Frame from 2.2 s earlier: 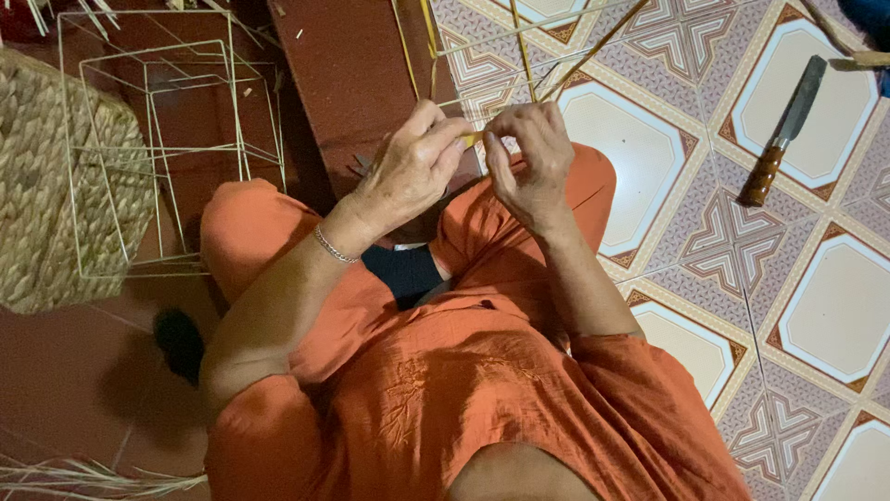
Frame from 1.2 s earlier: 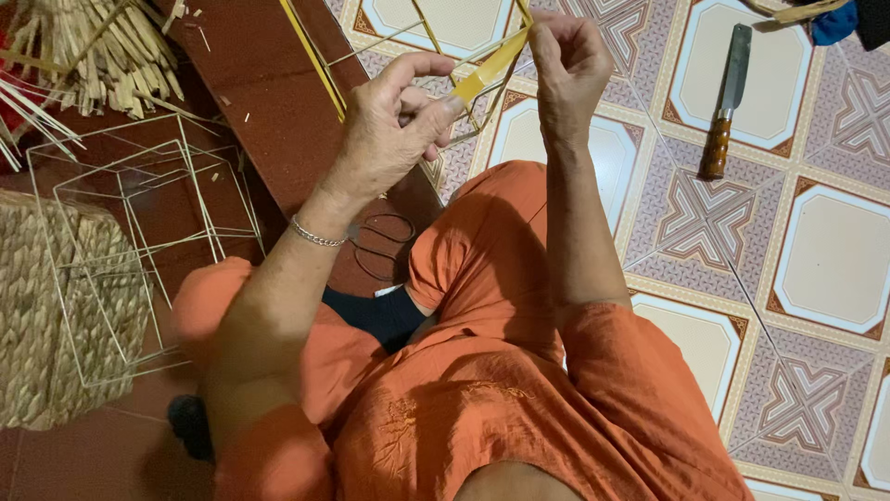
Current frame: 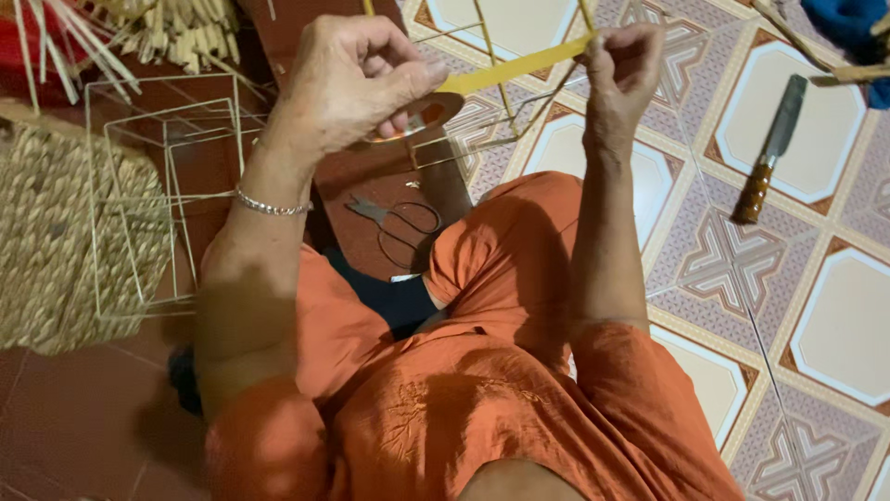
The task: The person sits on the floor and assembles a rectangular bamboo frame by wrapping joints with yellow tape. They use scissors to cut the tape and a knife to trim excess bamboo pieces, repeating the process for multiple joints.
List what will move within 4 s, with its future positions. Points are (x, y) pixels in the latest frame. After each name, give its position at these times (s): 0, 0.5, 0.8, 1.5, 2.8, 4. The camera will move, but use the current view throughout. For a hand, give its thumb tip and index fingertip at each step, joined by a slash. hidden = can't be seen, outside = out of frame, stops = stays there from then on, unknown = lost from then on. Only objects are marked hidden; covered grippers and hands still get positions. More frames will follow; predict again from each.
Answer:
black scissors: (395, 225) (395, 225) (395, 225) (395, 225) (395, 225) (411, 252)
rectangular frame with yellow-taped edges: (480, 72) (467, 75) (460, 74) (471, 67) (455, 66) (437, 113)
left hand: (431, 66)/(419, 71) (402, 102)/(354, 110) (393, 100)/(361, 99) (391, 95)/(387, 107) (452, 140)/(445, 137) (419, 140)/(399, 114)
right hand: (594, 41)/(616, 43) (585, 47)/(598, 51) (582, 48)/(577, 47) (570, 46)/(579, 44) (575, 44)/(550, 43) (423, 245)/(410, 214)

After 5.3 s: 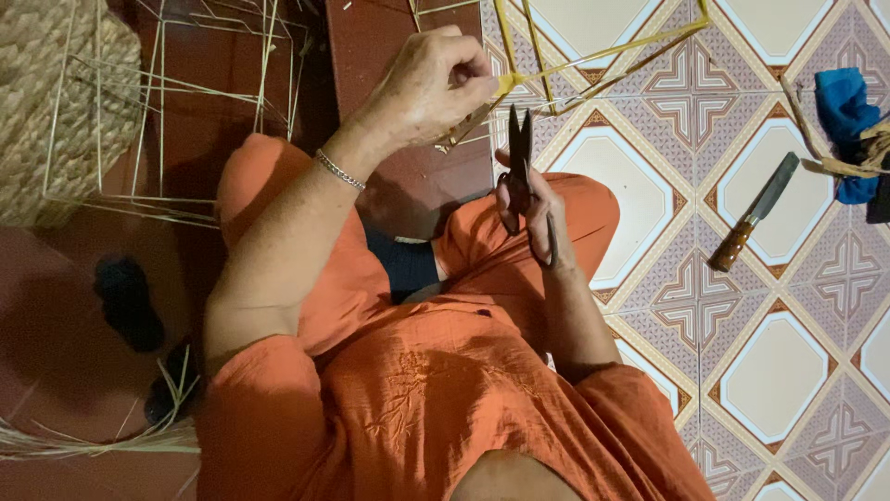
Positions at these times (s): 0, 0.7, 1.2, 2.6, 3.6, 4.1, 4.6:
roll of yellow tape: (464, 122) (451, 128) (450, 132) hidden outside (324, 128) (450, 127)
black scissors: (521, 178) (527, 147) (529, 139) (624, 222) (703, 275) stops
rectangular frame with yellow-taped edges: (549, 45) (549, 39) (551, 39) (551, 51) (552, 24) (551, 2) outside
left hand: (493, 82)/(476, 78) (490, 89)/(474, 86) (493, 94)/(478, 92) (499, 120)/(494, 120) outside (292, 47)/(303, 61) (467, 96)/(475, 83)
right hand: (548, 204)/(502, 152) (516, 160)/(504, 126) (522, 160)/(505, 118) (613, 230)/(627, 220) (682, 80)/(652, 81) unknown

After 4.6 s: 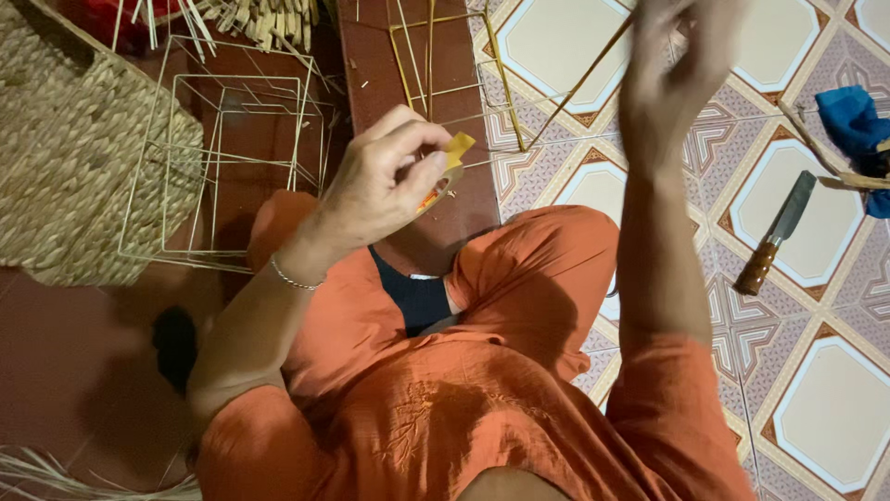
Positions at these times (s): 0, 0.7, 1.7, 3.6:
roll of yellow tape: (435, 181) (469, 156) outside hidden
rectangular frame with yellow-taped edges: (487, 67) (487, 67) (518, 51) (516, 40)
left hand: (445, 155)/(451, 144) (489, 176)/(488, 127) outside outside
right hand: (595, 37)/(584, 38) (520, 126)/(533, 124) outside outside

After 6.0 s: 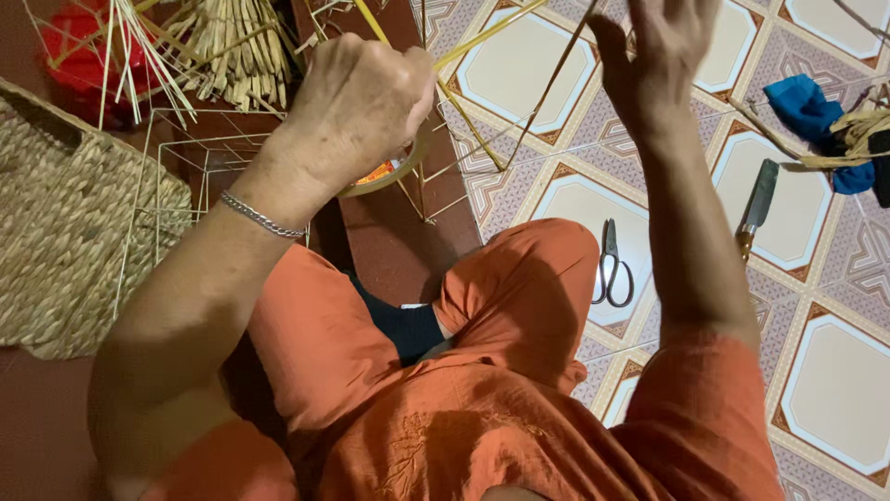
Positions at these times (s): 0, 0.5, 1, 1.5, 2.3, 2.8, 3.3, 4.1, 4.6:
roll of yellow tape: (382, 157) (367, 168) (358, 177) hidden hidden hidden (365, 193) (399, 203) (365, 236)
black scissors: (610, 267) (612, 264) (618, 265) (604, 219) (416, 191) (404, 178) (639, 226) (619, 288) (538, 277)
rectangular frame with yellow-taped edges: (466, 90) (469, 92) (458, 96) (452, 100) (440, 94) (428, 87) stops
left hand: (416, 73)/(398, 90) (398, 94)/(391, 25) (381, 125)/(380, 103) (365, 98)/(368, 106) (366, 107)/(357, 112) (364, 115)/(358, 122) (388, 151)/(383, 156) (407, 187)/(406, 190) (364, 225)/(367, 217)
right hand: (603, 18)/outside (602, 279)/(622, 266) (608, 275)/(632, 267) (640, 239)/(591, 196) (449, 207)/(411, 162) (422, 207)/(414, 155) (626, 226)/(649, 208) (610, 276)/(630, 270) (415, 225)/(412, 208)

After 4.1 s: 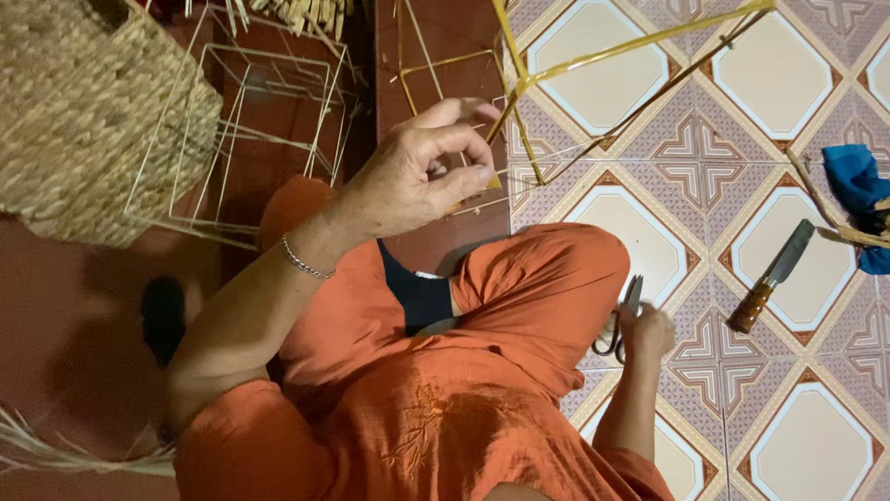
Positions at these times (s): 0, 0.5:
roll of yellow tape: (470, 188) (428, 215)
black scissors: (624, 319) (608, 311)
left hand: (485, 174)/(481, 177) (430, 202)/(436, 195)
right hand: (619, 305)/(640, 304) (485, 218)/(488, 199)

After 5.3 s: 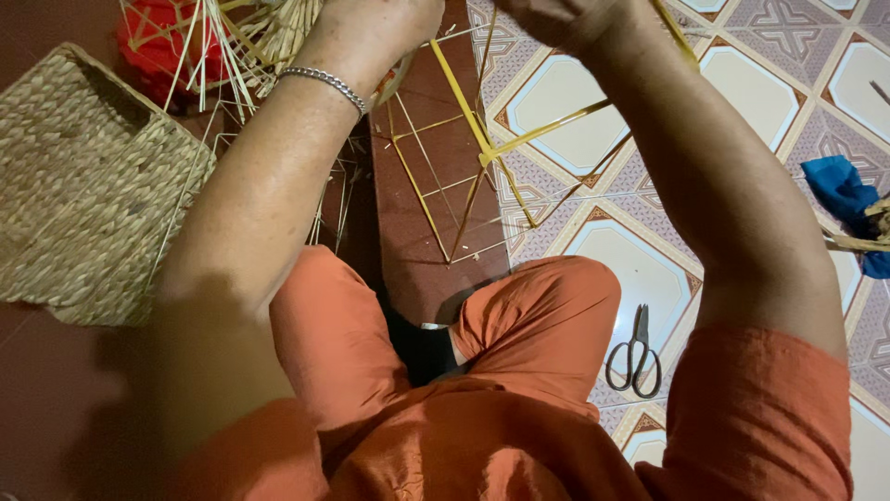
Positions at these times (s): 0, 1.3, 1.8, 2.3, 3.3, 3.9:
roll of yellow tape: hidden hidden hidden hidden (421, 106) (428, 86)
black scissors: (636, 354) (636, 354) (641, 328) (644, 341) (507, 116) (428, 85)
rectangular frame with yellow-taped edges: (521, 118) hidden hidden hidden (532, 106) (528, 101)
right hand: (491, 19)/(496, 19) (692, 45)/(694, 48) (626, 344)/(647, 338) (635, 354)/(665, 349) (531, 168)/(549, 106) (476, 134)/(492, 56)

